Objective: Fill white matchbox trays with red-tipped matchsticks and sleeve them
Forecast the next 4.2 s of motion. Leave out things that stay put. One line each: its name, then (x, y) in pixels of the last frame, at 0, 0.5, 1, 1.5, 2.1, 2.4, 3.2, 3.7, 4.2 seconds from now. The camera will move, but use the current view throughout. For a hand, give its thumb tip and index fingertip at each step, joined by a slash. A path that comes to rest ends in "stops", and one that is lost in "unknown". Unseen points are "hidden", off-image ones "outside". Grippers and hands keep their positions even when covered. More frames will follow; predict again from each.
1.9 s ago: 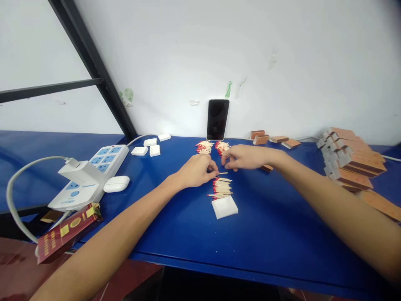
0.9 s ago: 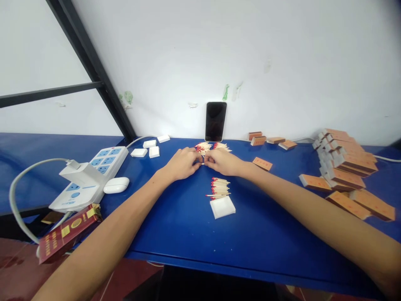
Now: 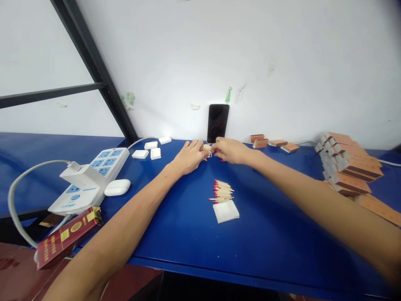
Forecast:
red-tipped matchstick: hidden hidden hidden hidden (211, 164) (212, 166) (221, 174) stops
red-tipped matchstick: hidden hidden hidden hidden hidden hidden hidden (224, 159) (219, 169)
left hand: (205, 157)/(206, 156) (217, 171)/(218, 173) (219, 175)/(221, 178) (221, 174)/(223, 182) (210, 166)/(208, 167) (209, 166)/(209, 169) (206, 160)/(206, 164) (202, 159)/(202, 158) (202, 159)/(202, 160)
right hand: (218, 153)/(214, 154) (231, 159)/(229, 160) (227, 159)/(227, 159) (227, 160)/(227, 161) (219, 174)/(221, 175) (219, 175)/(227, 180) (229, 165)/(225, 166) (227, 159)/(226, 160) (225, 169)/(226, 172)

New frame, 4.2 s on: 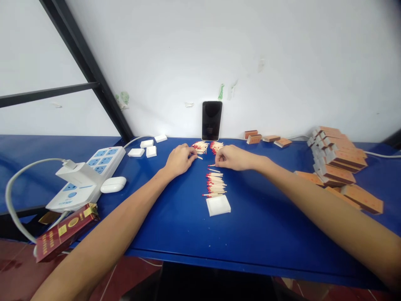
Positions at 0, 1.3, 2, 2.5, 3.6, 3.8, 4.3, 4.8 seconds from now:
bunch of red-tipped matchsticks: (215, 184) (215, 181) (215, 179) (216, 180) (214, 174) (217, 177) (223, 208) (221, 206)
left hand: (197, 155)/(196, 157) (209, 185)/(210, 164) (216, 200)/(214, 172) (215, 187)/(210, 180) (211, 177)/(207, 179) (212, 183)/(210, 186) (224, 215)/(216, 213) (218, 216)/(219, 203)
right hand: (218, 165)/(219, 168) (215, 188)/(213, 174) (214, 194)/(217, 182) (215, 186)/(216, 184) (222, 175)/(219, 177) (233, 182)/(227, 188) (243, 212)/(237, 217) (230, 208)/(228, 213)

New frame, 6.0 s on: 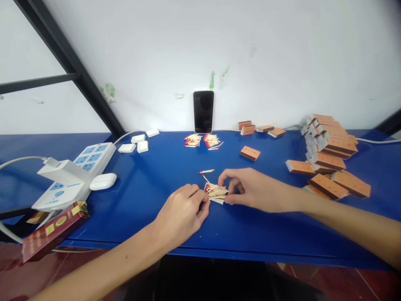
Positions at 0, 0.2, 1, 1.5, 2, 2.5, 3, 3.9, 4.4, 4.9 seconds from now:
white matchbox tray: (216, 196) (215, 195) (215, 196) (213, 198) (213, 199) (210, 198) (209, 198) (200, 192) (199, 189) (199, 193)
bunch of red-tipped matchsticks: (216, 192) (215, 192) (215, 193) (213, 195) (212, 197) (210, 196) (208, 196) (199, 191) (199, 189) (198, 192)
left hand: (206, 200)/(206, 204) (205, 199)/(207, 199) (211, 200)/(214, 192) (204, 198)/(212, 189) (203, 200)/(213, 190) (202, 199)/(209, 193) (198, 199)/(213, 195) (195, 193)/(201, 187) (191, 196)/(202, 189) (191, 201)/(192, 183)
right hand: (226, 200)/(222, 190) (227, 200)/(219, 189) (220, 199)/(216, 186) (217, 199)/(218, 195) (217, 204)/(215, 196) (213, 194)/(215, 193) (211, 193)/(214, 194) (218, 205)/(218, 210) (211, 178)/(213, 180) (211, 174)/(213, 176)

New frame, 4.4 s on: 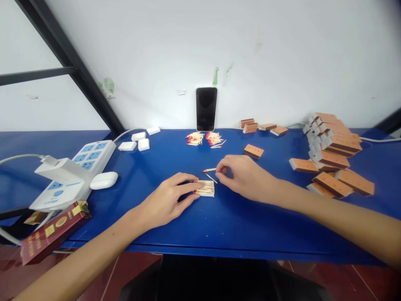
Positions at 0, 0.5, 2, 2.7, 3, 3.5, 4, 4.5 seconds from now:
left hand: (196, 196)/(206, 188) (196, 201)/(197, 183) (210, 163)/(194, 159) (201, 191)/(206, 181) (209, 193)/(208, 188) (195, 189)/(199, 185) (199, 196)/(207, 192) (192, 201)/(207, 190)
right hand: (216, 177)/(217, 180) (215, 173)/(217, 175) (203, 160)/(203, 158) (211, 190)/(203, 186) (214, 191)/(209, 195) (213, 192)/(206, 188) (210, 189)/(207, 191) (209, 197)/(205, 190)

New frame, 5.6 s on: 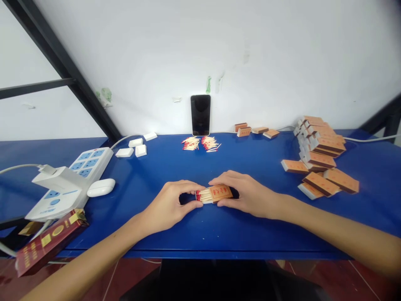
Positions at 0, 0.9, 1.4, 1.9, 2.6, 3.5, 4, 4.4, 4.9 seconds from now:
orange matchbox sleeve: (221, 193) (232, 201) (342, 177) (340, 176) stops
white matchbox tray: (140, 150) (140, 150) hidden hidden (203, 190) (202, 187) stops
white matchbox tray: (136, 142) (136, 142) (136, 142) (153, 139) (159, 139) stops
left hand: (203, 203)/(208, 192) (216, 188)/(225, 181) (169, 158)/(164, 144) (155, 152)/(158, 147) (209, 199)/(217, 184) (201, 168)/(203, 168) (202, 174)/(198, 176) (202, 163)/(205, 164) (197, 172)/(199, 175)
right hand: (219, 204)/(210, 186) (225, 211)/(217, 195) (328, 181)/(332, 170) (254, 143)/(250, 134) (236, 160)/(233, 154) (206, 169)/(203, 172) (208, 163)/(204, 164) (225, 148)/(220, 148) (216, 147)/(215, 150)

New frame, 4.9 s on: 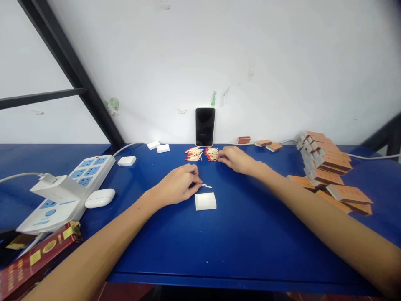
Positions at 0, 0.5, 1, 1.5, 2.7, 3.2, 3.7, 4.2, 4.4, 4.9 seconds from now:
red-tipped matchstick: hidden (214, 160) (215, 162) (209, 181) (208, 186) stops
red-tipped matchstick: hidden hidden hidden hidden hidden hidden hidden (207, 177) (212, 183) (212, 184)
left hand: (201, 185)/(203, 188) (205, 184)/(208, 186) (204, 184)/(208, 186) (203, 183)/(206, 182) (193, 168)/(197, 164) (202, 166)/(205, 165) (212, 164)/(212, 165) (203, 177)/(205, 181) (207, 179)/(209, 183) (213, 162)/(212, 164)
right hand: (220, 159)/(219, 161) (218, 160)/(216, 161) (219, 161)/(220, 164) (207, 183)/(211, 183) (214, 163)/(219, 167) (216, 160)/(218, 163) (221, 161)/(221, 165) (220, 166)/(222, 170) (212, 173)/(214, 177) (220, 158)/(221, 162)

